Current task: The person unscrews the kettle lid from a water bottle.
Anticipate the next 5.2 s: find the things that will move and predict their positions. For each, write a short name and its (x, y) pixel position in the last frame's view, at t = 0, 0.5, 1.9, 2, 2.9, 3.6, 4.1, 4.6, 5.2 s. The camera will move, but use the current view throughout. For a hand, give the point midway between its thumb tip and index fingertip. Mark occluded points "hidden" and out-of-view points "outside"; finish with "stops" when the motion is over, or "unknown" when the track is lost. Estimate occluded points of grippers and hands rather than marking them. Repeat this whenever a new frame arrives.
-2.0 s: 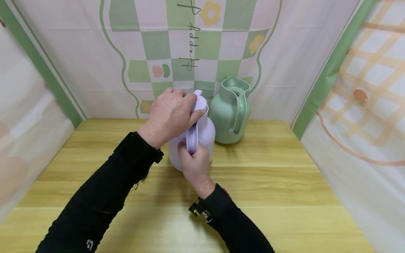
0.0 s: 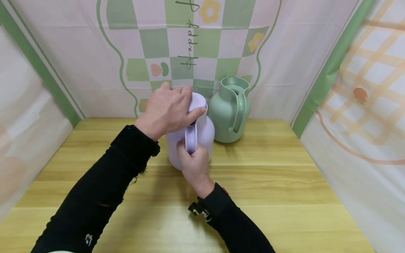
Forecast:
purple and white kettle lid: (194, 102) (194, 102) (193, 102) (193, 101) (192, 98) (180, 89) (174, 91) (170, 90) (158, 88)
left hand: (202, 105) (203, 103) (201, 105) (202, 106) (203, 97) (188, 82) (178, 81) (173, 81) (161, 80)

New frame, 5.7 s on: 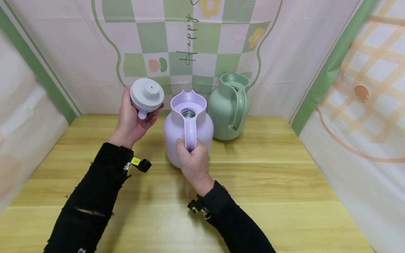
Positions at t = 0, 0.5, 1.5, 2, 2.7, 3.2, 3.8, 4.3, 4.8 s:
purple kettle: (189, 131) (186, 128) (178, 121) (173, 118) (166, 114) (163, 112) (162, 110) stops
purple and white kettle lid: (147, 96) (143, 108) (136, 118) (134, 122) (131, 126) (132, 126) (134, 126) stops
left hand: (152, 88) (145, 103) (150, 125) (146, 129) (141, 134) stops
right hand: (191, 147) (190, 144) (180, 134) (175, 131) (168, 126) (164, 122) (163, 119) stops

